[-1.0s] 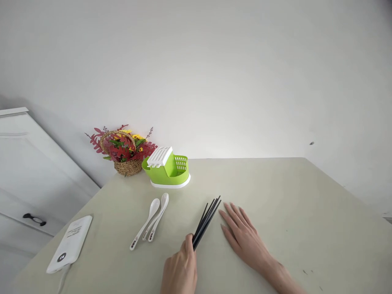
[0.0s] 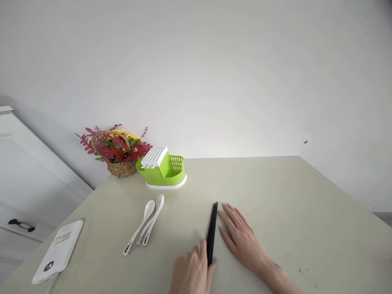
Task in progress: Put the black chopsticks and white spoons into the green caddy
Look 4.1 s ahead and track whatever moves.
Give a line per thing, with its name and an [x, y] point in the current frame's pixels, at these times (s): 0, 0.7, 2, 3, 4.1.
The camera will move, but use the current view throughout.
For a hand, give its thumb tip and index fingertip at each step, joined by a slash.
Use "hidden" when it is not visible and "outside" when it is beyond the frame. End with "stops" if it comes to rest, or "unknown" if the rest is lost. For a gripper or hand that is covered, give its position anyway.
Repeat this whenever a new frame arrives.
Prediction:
black chopsticks: [211, 237] [208, 244] stops
bunch of white spoons: [147, 222] [151, 216] [247, 236] [257, 247] [250, 251]
green utensil caddy: [162, 170] [162, 170] [162, 170] [162, 170] [220, 171]
left hand: [207, 261]/[204, 246] [151, 225]/[137, 219] [237, 250]/[242, 234] [250, 255]/[244, 227] [231, 169]/[231, 161]
right hand: [222, 229]/[218, 211] [231, 220]/[226, 212] [264, 207]/[261, 206] [293, 253]/[288, 246] [300, 254]/[296, 250]

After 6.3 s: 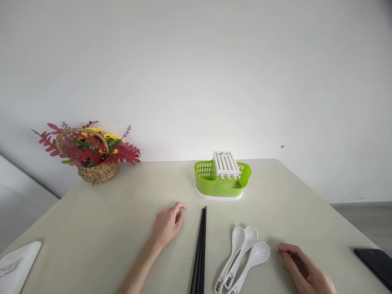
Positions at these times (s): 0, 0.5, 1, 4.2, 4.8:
pair of black chopsticks: hidden hidden hidden [163, 218] [186, 211]
left hand: [182, 211]/[186, 211] [183, 210]/[185, 210] [198, 223]/[195, 217] [159, 194]/[157, 208] [171, 199]/[173, 208]
right hand: [283, 256]/[281, 251] [284, 257]/[281, 250] [284, 255]/[280, 251] [280, 255]/[278, 250] [257, 239]/[251, 236]

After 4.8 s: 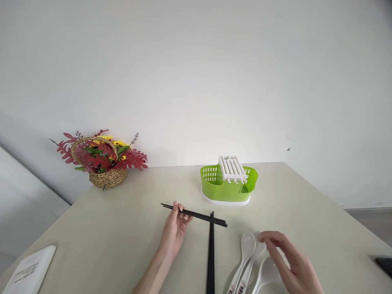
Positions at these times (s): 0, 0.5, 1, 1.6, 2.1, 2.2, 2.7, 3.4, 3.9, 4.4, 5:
pair of black chopsticks: [194, 215] [200, 213] [208, 213] [209, 212] [208, 210] [204, 208] [195, 156] [218, 162] [219, 165] stops
left hand: [179, 203]/[181, 212] [184, 207]/[187, 212] [197, 210]/[204, 212] [197, 210]/[202, 212] [194, 207]/[194, 209] [187, 203]/[188, 205] [189, 153]/[187, 159] [224, 153]/[214, 159] [200, 162]/[197, 161] [206, 176]/[204, 169] [207, 206]/[203, 210]
right hand: [267, 244]/[261, 241] [233, 214]/[223, 212] [240, 211]/[237, 216] [242, 210]/[239, 215] [241, 211]/[237, 213] [244, 210]/[240, 212] [256, 199]/[249, 201] [255, 197]/[250, 199] [255, 197]/[249, 199] [249, 200]/[244, 204] [239, 209]/[236, 212]

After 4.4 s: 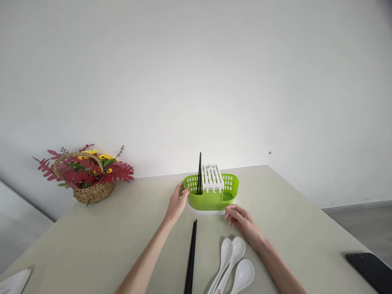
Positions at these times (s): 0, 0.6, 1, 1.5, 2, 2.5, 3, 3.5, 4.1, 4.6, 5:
pair of black chopsticks: hidden hidden hidden hidden hidden hidden [181, 270] [179, 271] [178, 263] [163, 244] [149, 240]
left hand: [189, 186]/[188, 180] [189, 217]/[187, 221] [194, 241]/[185, 245] [191, 241]/[185, 244] [186, 248]/[184, 247] [185, 252]/[186, 248] [185, 248]/[186, 245] [183, 250]/[186, 246] [184, 239]/[179, 240] [172, 230]/[172, 231] [167, 226]/[170, 228]
right hand: [229, 209]/[226, 212] [219, 218]/[218, 221] [218, 218]/[218, 221] [218, 218]/[218, 223] [218, 219]/[219, 224] [218, 220]/[219, 224] [218, 220]/[219, 225] [218, 219]/[219, 224] [218, 220]/[219, 224] [224, 214]/[222, 218] [229, 210]/[227, 213]

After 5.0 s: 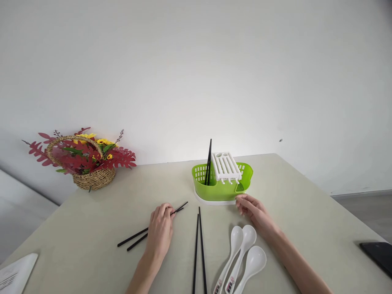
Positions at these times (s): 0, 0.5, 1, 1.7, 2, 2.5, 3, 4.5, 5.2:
pair of black chopsticks: [154, 227] [156, 211] [144, 219] [161, 209] [159, 204] [203, 219] [200, 214] stops
left hand: [173, 213]/[176, 215] [163, 208]/[164, 204] [134, 210]/[144, 221] [156, 205]/[163, 213] [148, 200]/[159, 207] [183, 213]/[192, 218] [187, 213]/[196, 213] [190, 212]/[196, 217] [190, 212]/[194, 216]
right hand: [239, 198]/[236, 201] [244, 195]/[240, 198] [244, 194]/[240, 197] [244, 197]/[240, 199] [244, 198]/[240, 199] [240, 201]/[234, 203] [233, 205]/[227, 205] [232, 207]/[230, 210] [231, 210]/[228, 211]

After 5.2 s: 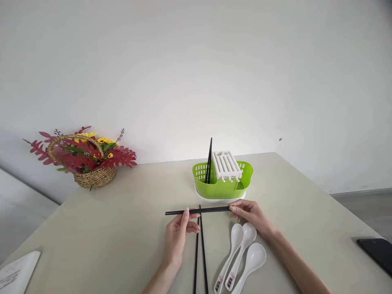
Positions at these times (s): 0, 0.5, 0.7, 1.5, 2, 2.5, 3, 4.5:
black chopsticks: [200, 252] [200, 252] [200, 252] [200, 252] [200, 252] [200, 252] [200, 252] [188, 242]
pair of black chopsticks: [199, 211] [199, 211] [199, 210] [198, 209] [198, 208] [165, 170] [198, 160] [206, 161]
left hand: [190, 210]/[195, 214] [191, 210]/[196, 213] [189, 209]/[193, 212] [185, 209]/[190, 212] [184, 207]/[186, 215] [153, 167]/[154, 174] [204, 150]/[196, 156] [182, 245]/[183, 246]

